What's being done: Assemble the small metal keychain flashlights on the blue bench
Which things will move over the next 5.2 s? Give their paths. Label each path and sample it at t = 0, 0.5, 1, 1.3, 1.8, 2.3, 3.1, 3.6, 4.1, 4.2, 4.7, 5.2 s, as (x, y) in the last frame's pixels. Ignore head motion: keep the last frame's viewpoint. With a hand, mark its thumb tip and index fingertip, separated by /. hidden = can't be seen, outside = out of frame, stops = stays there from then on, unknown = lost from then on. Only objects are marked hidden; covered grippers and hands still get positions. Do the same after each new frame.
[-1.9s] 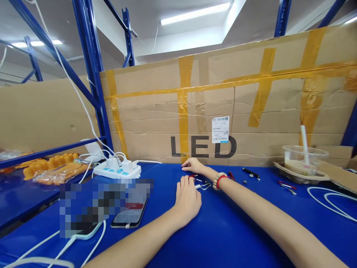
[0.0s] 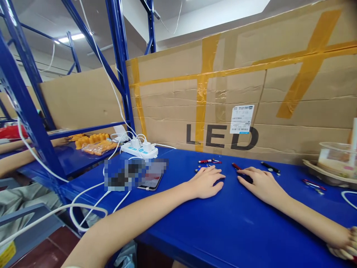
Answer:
red metal flashlight body: (236, 167) (239, 168) (242, 169) (239, 171) (234, 173) (233, 173) (235, 173) stops
left hand: (225, 183)/(227, 178) (228, 188)/(232, 187) (234, 174)/(236, 172) (232, 169)/(236, 164) (232, 172)/(237, 175) (247, 170)/(239, 177) (251, 178)/(238, 179) (249, 173)/(238, 178) (246, 172)/(238, 178) stops
right hand: (239, 176)/(236, 173) (238, 176)/(237, 178) (243, 176)/(244, 179) (246, 176)/(244, 175) (239, 179)/(236, 176) (250, 174)/(255, 174) (261, 164)/(255, 163) (291, 169)/(290, 170) (282, 172)/(282, 175) (283, 169)/(282, 172) (281, 168)/(276, 167) (303, 171)/(310, 182)

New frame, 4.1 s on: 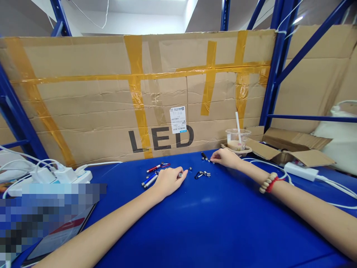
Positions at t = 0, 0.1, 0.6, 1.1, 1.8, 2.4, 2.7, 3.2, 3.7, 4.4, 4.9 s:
black metal flashlight body: (205, 156) (205, 156) (203, 157) (204, 157) (204, 157) (203, 155) (205, 156) (204, 158) (207, 157) (210, 155) (206, 164)
right hand: (211, 159)/(212, 162) (211, 157)/(211, 159) (209, 157)/(207, 156) (221, 154)/(226, 161) (210, 165)/(208, 160) (206, 163)/(202, 157) (210, 158)/(207, 157) (204, 162)/(202, 160) (205, 161)/(201, 161) (210, 158)/(207, 156) (200, 167)/(199, 166)

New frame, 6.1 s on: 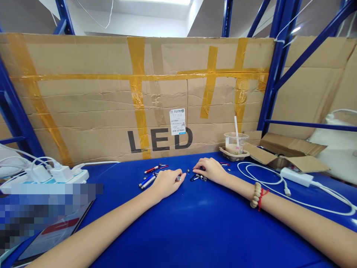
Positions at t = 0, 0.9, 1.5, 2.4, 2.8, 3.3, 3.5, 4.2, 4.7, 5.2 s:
left hand: (184, 174)/(180, 179) (190, 181)/(184, 175) (189, 184)/(184, 182) (185, 185)/(181, 182) (189, 180)/(183, 179) stops
right hand: (193, 171)/(194, 171) (203, 150)/(205, 154) (181, 181)/(184, 180) (180, 183)/(179, 182) (201, 155)/(201, 158) (207, 162)/(205, 162) (206, 162)/(205, 163) (203, 164)/(203, 166) (202, 163)/(203, 166) (202, 162)/(206, 167)

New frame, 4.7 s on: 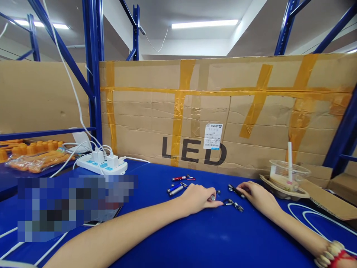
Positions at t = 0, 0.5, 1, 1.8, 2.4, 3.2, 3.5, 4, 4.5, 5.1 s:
right hand: (237, 188)/(237, 191) (238, 186)/(242, 193) (239, 180)/(240, 182) (217, 203)/(217, 200) (240, 179)/(239, 183) (236, 188)/(238, 190) (234, 189)/(234, 187) (234, 188)/(232, 186) (234, 189)/(233, 185) (235, 188)/(235, 189)

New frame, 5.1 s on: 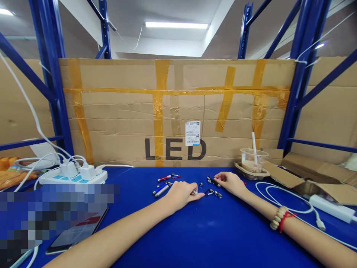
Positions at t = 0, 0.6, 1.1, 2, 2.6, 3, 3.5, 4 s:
right hand: (215, 179)/(215, 180) (215, 172)/(214, 173) (196, 189)/(193, 190) (207, 181)/(204, 179) (204, 187)/(199, 185) (203, 188)/(198, 187) (204, 187)/(199, 188) (207, 188)/(200, 186)

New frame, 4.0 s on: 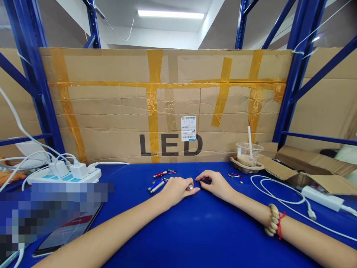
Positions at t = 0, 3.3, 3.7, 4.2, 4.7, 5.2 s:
right hand: (202, 183)/(196, 181) (222, 175)/(218, 200) (199, 182)/(194, 183) (200, 185)/(192, 185) stops

